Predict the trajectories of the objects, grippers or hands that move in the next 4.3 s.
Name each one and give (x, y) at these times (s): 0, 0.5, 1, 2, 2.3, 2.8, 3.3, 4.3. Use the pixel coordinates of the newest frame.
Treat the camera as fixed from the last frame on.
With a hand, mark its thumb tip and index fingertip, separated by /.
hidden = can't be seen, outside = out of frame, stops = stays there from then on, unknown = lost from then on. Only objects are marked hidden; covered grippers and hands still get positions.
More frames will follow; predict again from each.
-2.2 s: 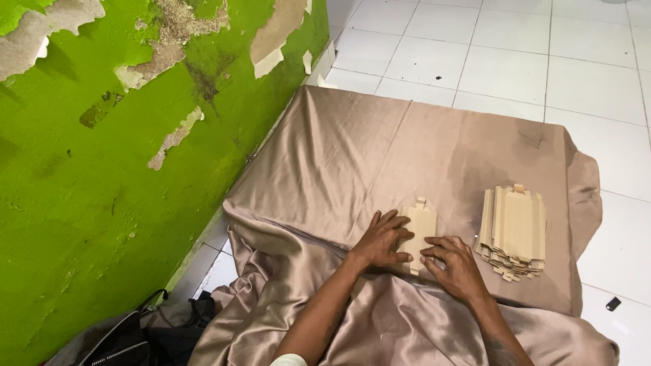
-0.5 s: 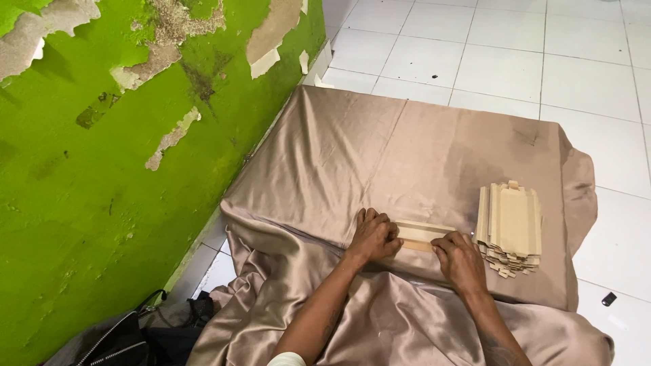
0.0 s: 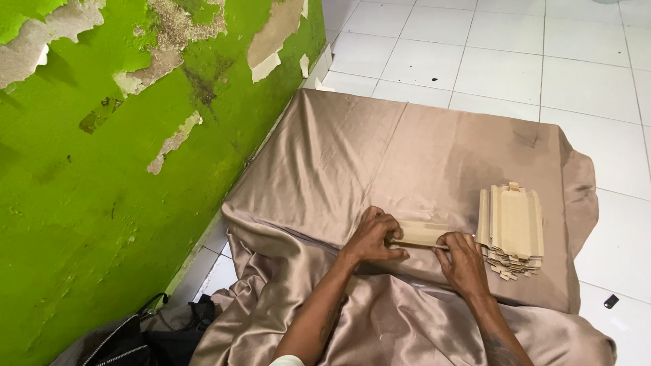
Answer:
brown cardboard box blank: (419, 234) (417, 239) (419, 239) (413, 240) (409, 250) (410, 234) stops
left hand: (403, 252)/(395, 241) (398, 240)/(396, 238) (400, 237)/(397, 230) (404, 236)/(399, 227) (393, 246)/(411, 239) (405, 248)/(402, 241) (395, 237)/(397, 233) (390, 241)/(391, 228)
right hand: (437, 252)/(438, 245) (437, 252)/(433, 247) (438, 246)/(440, 240) (419, 265)/(422, 255) (428, 265)/(423, 232) (424, 250)/(423, 247) (426, 245)/(428, 236) (431, 241)/(431, 233)

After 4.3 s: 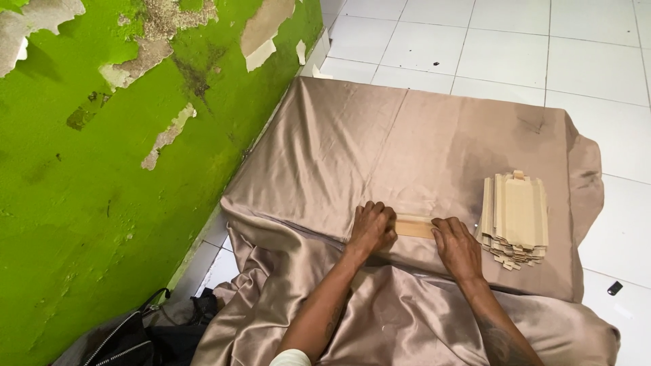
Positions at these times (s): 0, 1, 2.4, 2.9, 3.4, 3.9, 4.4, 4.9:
brown cardboard box blank: (412, 226) (412, 218) (419, 213) (424, 218) (421, 219) (418, 221) stops
left hand: (392, 233)/(392, 219) (398, 227)/(400, 224) (419, 246)/(415, 245) (416, 262)/(414, 238) (414, 255)/(411, 240) (405, 256)/(409, 239) (407, 256)/(412, 238) (409, 254)/(416, 227)
right hand: (434, 232)/(433, 224) (430, 235)/(424, 231) (425, 256)/(421, 239) (419, 256)/(415, 235) (432, 259)/(422, 241) (421, 254)/(417, 237) (420, 252)/(417, 245) (419, 250)/(417, 244)

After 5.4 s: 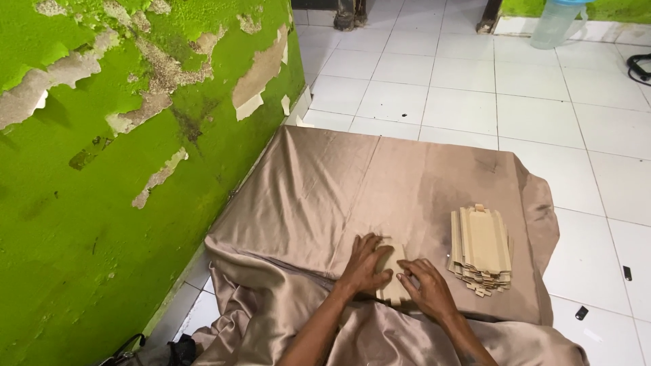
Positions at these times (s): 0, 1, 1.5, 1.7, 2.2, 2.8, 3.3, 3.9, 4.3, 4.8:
brown cardboard box blank: (393, 272) (403, 281) (401, 280) (401, 281) (401, 281) (400, 280) (396, 271) (398, 248) (402, 248) (411, 249)
left hand: (390, 273)/(392, 249) (399, 283)/(400, 250) (402, 283)/(399, 258) (402, 282)/(400, 259) (400, 283)/(401, 258) (406, 279)/(384, 235) (396, 263)/(393, 257) (371, 237)/(367, 234) (369, 236)/(374, 248) (384, 251)/(380, 246)
right hand: (399, 277)/(398, 262) (408, 273)/(410, 255) (404, 274)/(404, 259) (403, 275)/(400, 262) (404, 277)/(399, 263) (403, 272)/(412, 241) (397, 279)/(396, 263) (428, 267)/(420, 258) (427, 260)/(426, 246) (452, 253)/(456, 239)

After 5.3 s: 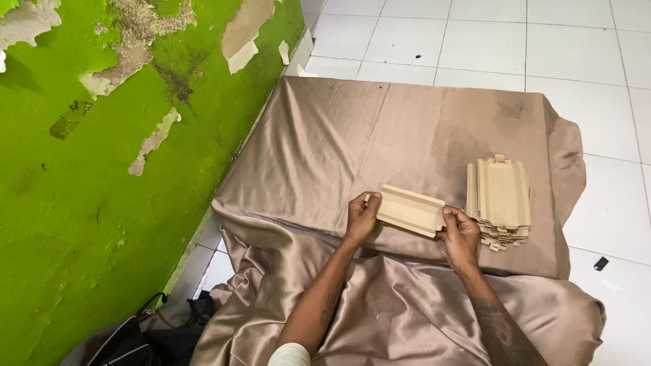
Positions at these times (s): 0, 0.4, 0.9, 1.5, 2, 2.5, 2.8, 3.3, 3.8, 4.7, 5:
brown cardboard box blank: (411, 210) (409, 209) (412, 213) (415, 216) (413, 201) (421, 202) (420, 203) (419, 208) (415, 198) (432, 207) (423, 224)
left hand: (375, 194)/(379, 196) (382, 197)/(382, 194) (385, 202)/(383, 197) (391, 203)/(389, 202) (389, 202)/(383, 192) (387, 198)/(388, 193) (390, 202)/(388, 200) (389, 201)/(381, 205) (386, 201)/(378, 195) (404, 228)/(404, 212) (411, 222)/(413, 215)
right hand: (446, 210)/(443, 207) (443, 218)/(443, 206) (445, 217)/(444, 207) (435, 215)/(444, 216) (450, 212)/(448, 212) (450, 210)/(449, 212) (450, 210)/(447, 209) (446, 211)/(454, 215) (446, 209)/(447, 208) (432, 217)/(434, 210) (425, 224)/(418, 222)

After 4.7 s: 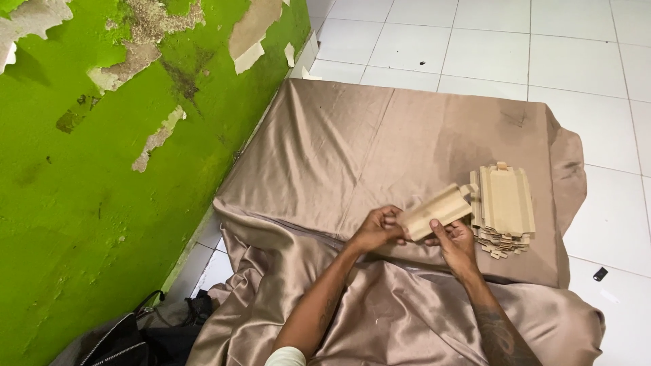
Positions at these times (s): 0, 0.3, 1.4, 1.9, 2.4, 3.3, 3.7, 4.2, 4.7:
brown cardboard box blank: (434, 212) (425, 230) (406, 230) (401, 220) (404, 217) (405, 215) (406, 220) (400, 222) (396, 221)
left hand: (406, 233)/(406, 217) (413, 227)/(415, 220) (404, 232)/(405, 220) (408, 221)/(403, 211) (408, 218)/(407, 207) (391, 208)/(389, 203) (409, 229)/(414, 218) (411, 232)/(411, 217) (408, 228)/(406, 214)
right hand: (435, 223)/(436, 215) (428, 229)/(420, 228) (419, 240)/(415, 232) (412, 238)/(410, 230) (421, 236)/(416, 231) (428, 225)/(425, 220) (419, 230)/(421, 220) (430, 235)/(430, 227) (426, 235)/(419, 228)

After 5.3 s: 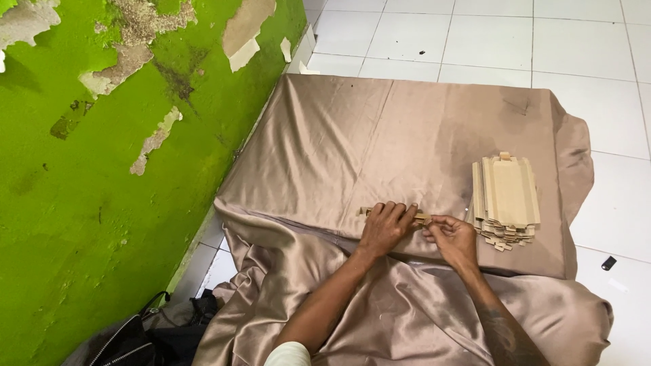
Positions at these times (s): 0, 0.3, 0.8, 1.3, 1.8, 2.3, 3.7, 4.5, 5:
brown cardboard box blank: (399, 216) (398, 219) (404, 240) (401, 203) (399, 217) (406, 221) (422, 209) (418, 220) (417, 216)
left hand: (416, 221)/(414, 208) (415, 222)/(415, 212) (418, 234)/(423, 225) (391, 204)/(377, 183) (409, 225)/(411, 210) (415, 228)/(417, 212) (396, 211)/(402, 201) (413, 222)/(401, 211) (403, 208)/(406, 204)
right hand: (429, 226)/(429, 219) (428, 226)/(427, 217) (431, 221)/(424, 219) (432, 219)/(433, 211) (425, 225)/(428, 215) (433, 222)/(440, 212) (453, 216)/(458, 195) (422, 225)/(429, 212) (439, 216)/(443, 203)

